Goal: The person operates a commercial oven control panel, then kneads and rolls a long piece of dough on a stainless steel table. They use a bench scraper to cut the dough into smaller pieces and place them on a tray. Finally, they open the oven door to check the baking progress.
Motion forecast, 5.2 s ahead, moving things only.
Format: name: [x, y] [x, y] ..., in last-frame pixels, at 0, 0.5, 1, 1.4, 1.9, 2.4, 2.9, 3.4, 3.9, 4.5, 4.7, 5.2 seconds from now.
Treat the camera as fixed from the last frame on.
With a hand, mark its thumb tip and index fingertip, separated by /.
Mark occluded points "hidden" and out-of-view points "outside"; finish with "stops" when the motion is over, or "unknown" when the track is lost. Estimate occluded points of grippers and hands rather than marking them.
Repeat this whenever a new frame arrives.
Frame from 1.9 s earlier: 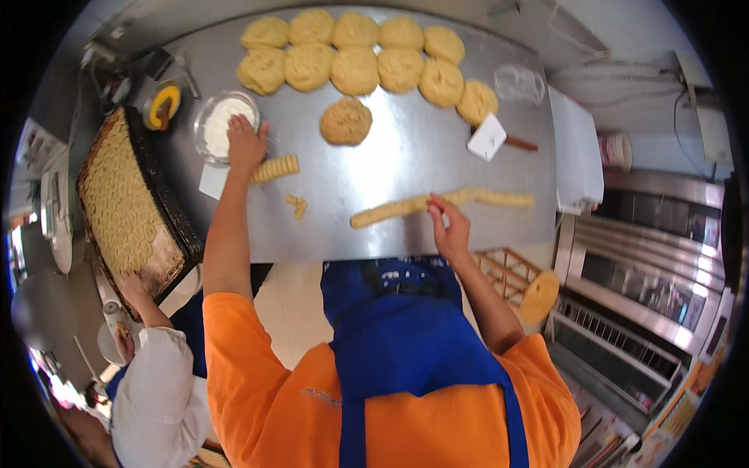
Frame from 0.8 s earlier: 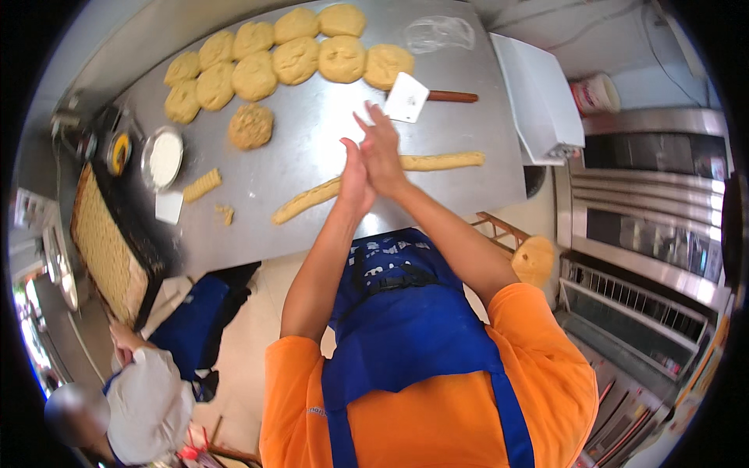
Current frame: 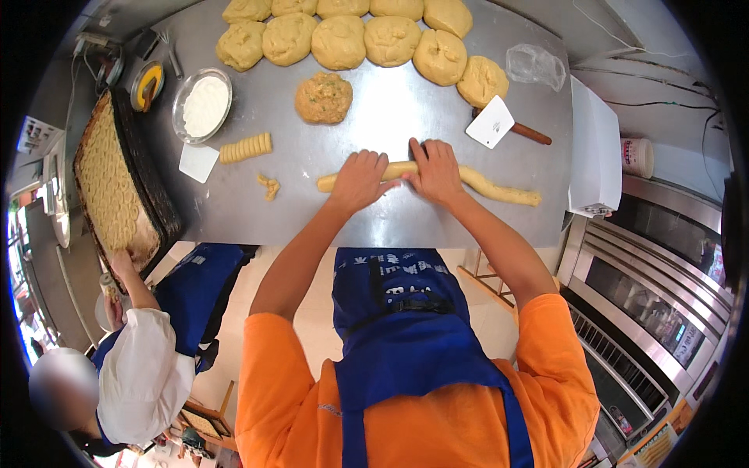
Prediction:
long yellow dough rope: [428, 171] [431, 171] [431, 169] [435, 170] [439, 172] [433, 160] [441, 174] [435, 181] [440, 178] [433, 179] [427, 187] [425, 189]
left hand: [393, 181]/[380, 158] [320, 191]/[318, 180] [344, 193]/[328, 174] [418, 182]/[408, 144] [481, 213]/[490, 184] [491, 191]/[489, 160] [494, 212]/[502, 175] [493, 211]/[506, 187] [488, 201]/[483, 170] [422, 191]/[413, 166] [419, 204]/[409, 179] [379, 204]/[366, 184]
right hand: [403, 175]/[414, 141] [335, 200]/[335, 173] [354, 194]/[353, 161] [429, 183]/[444, 154] [495, 212]/[513, 189] [502, 183]/[515, 168] [505, 206]/[513, 189] [494, 215]/[514, 194] [502, 205]/[516, 182] [434, 196]/[450, 170] [437, 202]/[447, 185] [412, 201]/[423, 186]

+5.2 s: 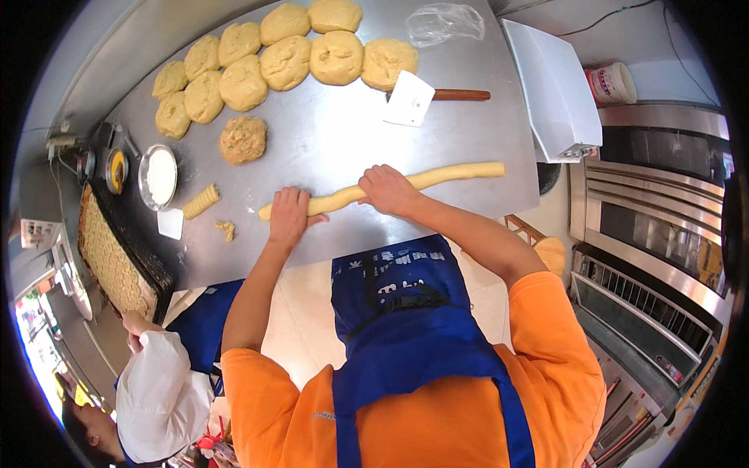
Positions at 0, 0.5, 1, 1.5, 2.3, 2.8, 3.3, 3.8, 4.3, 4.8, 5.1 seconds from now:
long yellow dough rope: [374, 188] [370, 200] [368, 201] [364, 200] [380, 194] [407, 181] [417, 181] [414, 183] [409, 186] stops
left hand: [329, 217]/[309, 203] [305, 239]/[283, 227] [314, 232]/[290, 202] [318, 224]/[300, 192] [390, 209]/[374, 179] [477, 180]/[476, 164] [476, 178]/[474, 161] [480, 172]/[476, 158] [460, 135]/[462, 139] [455, 139]/[462, 141] [460, 127]/[469, 132]
right hand: [359, 205]/[365, 187] [350, 224]/[353, 202] [337, 229]/[334, 204] [337, 226]/[325, 195] [464, 182]/[470, 171] [486, 171]/[485, 165] [486, 169]/[483, 167] [489, 172]/[486, 166] [468, 163]/[471, 150] stops

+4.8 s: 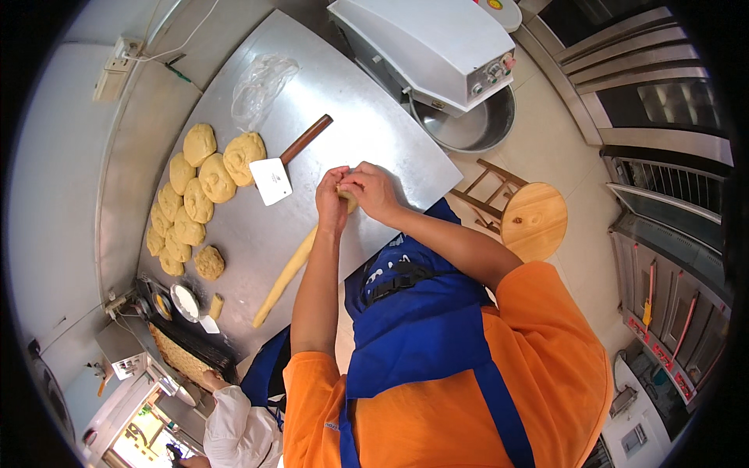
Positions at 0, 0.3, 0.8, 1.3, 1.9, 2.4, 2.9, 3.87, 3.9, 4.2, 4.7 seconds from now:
long yellow dough rope: [302, 253] [301, 252] [307, 246] [310, 244] [316, 242] [314, 234] [309, 233] [319, 234] [319, 234] [328, 246] [316, 235]
left hand: [334, 174]/[345, 168] [322, 168]/[344, 157] [375, 169]/[359, 152] [406, 177]/[388, 185] [365, 219]/[353, 200] [352, 189]/[329, 169] [339, 169]/[311, 155] [376, 192]/[350, 175] [365, 193]/[337, 178] [366, 228]/[342, 213] [337, 189]/[301, 188]
right hand: [345, 187]/[344, 184] [349, 188]/[345, 182] [395, 173]/[392, 156] [450, 173]/[447, 163] [363, 222]/[350, 198] [351, 193]/[335, 165] [337, 171]/[325, 136] [389, 203]/[372, 172] [385, 203]/[369, 171] [369, 231]/[351, 202] [349, 176]/[332, 149]

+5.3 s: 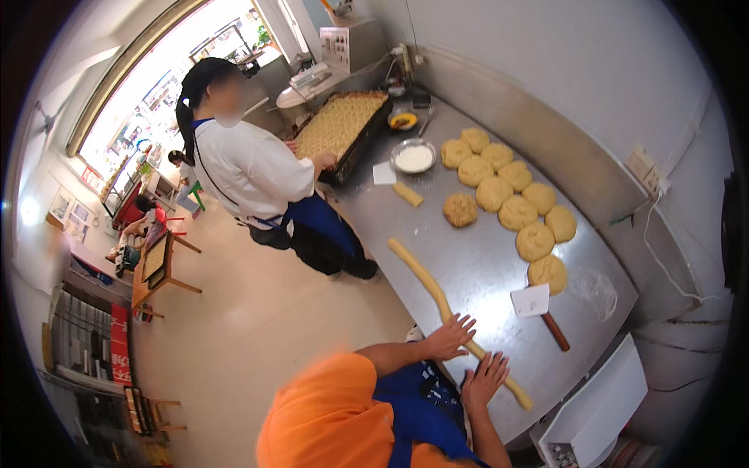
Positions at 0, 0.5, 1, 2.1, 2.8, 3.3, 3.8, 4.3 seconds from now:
long yellow dough rope: [448, 318] [460, 313] [448, 325] [467, 303] [459, 296] [456, 302] stops
left hand: [468, 353]/[476, 328] [492, 344]/[500, 314] [451, 338]/[466, 323] [461, 283]/[468, 256] [448, 279]/[453, 246] [417, 284]/[417, 269] [399, 266]/[397, 250] [394, 263]/[395, 247]
right hand: [471, 370]/[492, 352] [505, 352]/[526, 342] [452, 336]/[473, 326] [462, 294]/[486, 283] [449, 288]/[473, 277] [450, 304]/[471, 298] [462, 319]/[479, 311] [445, 309]/[461, 306]

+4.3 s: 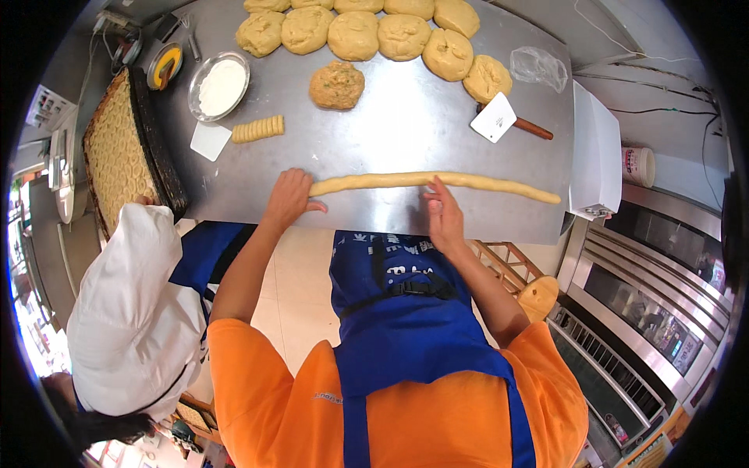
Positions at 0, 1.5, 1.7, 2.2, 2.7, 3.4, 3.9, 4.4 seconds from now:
long yellow dough rope: [419, 178] [396, 177] [395, 179] [399, 178] [408, 176] [417, 169] [437, 176] [451, 171]
left hand: [323, 202]/[305, 188] [253, 209]/[258, 191] [262, 202]/[270, 185] [261, 180]/[286, 168] [325, 160]/[315, 147] [341, 150]/[322, 118] [472, 164]/[468, 135] [481, 158]/[471, 124]
right hand: [430, 200]/[435, 178] [303, 209]/[298, 169] [292, 203]/[288, 183] [301, 197]/[296, 170] [383, 181]/[395, 154] [360, 171]/[377, 137] [483, 174]/[501, 150] [483, 172]/[498, 145]

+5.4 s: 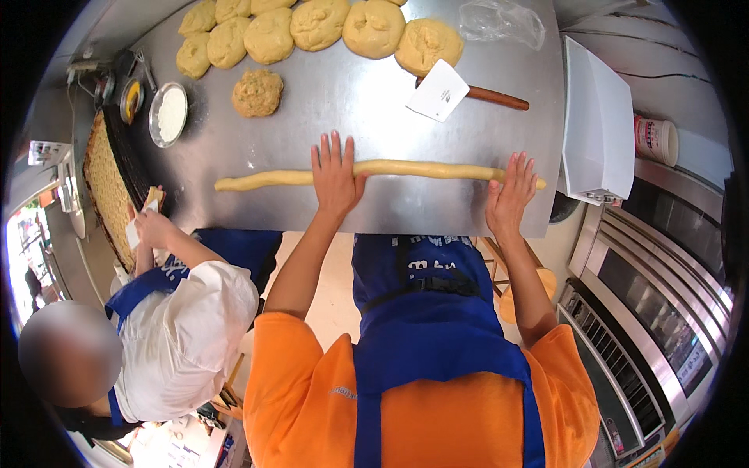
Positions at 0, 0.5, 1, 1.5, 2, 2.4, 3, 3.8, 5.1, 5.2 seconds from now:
long yellow dough rope: [380, 167] [381, 171] [395, 161] [403, 167] [406, 164] [395, 167] [398, 160] [383, 163] [391, 162] [399, 158]
left hand: [364, 167]/[347, 135] [307, 188]/[290, 164] [297, 163]/[282, 138] [479, 168]/[479, 137] [486, 160]/[482, 123] [476, 194]/[474, 158] [421, 177]/[408, 157] [374, 179]/[356, 161] [298, 180]/[277, 155] [328, 150]/[308, 128]
right hand: [489, 179]/[512, 155] [350, 202]/[349, 165] [347, 176]/[358, 138] [487, 162]/[502, 135] [494, 151]/[511, 124] [507, 174]/[522, 148] [528, 229]/[545, 212] [534, 227]/[543, 211] [527, 220]/[537, 205] [525, 216]/[533, 202]

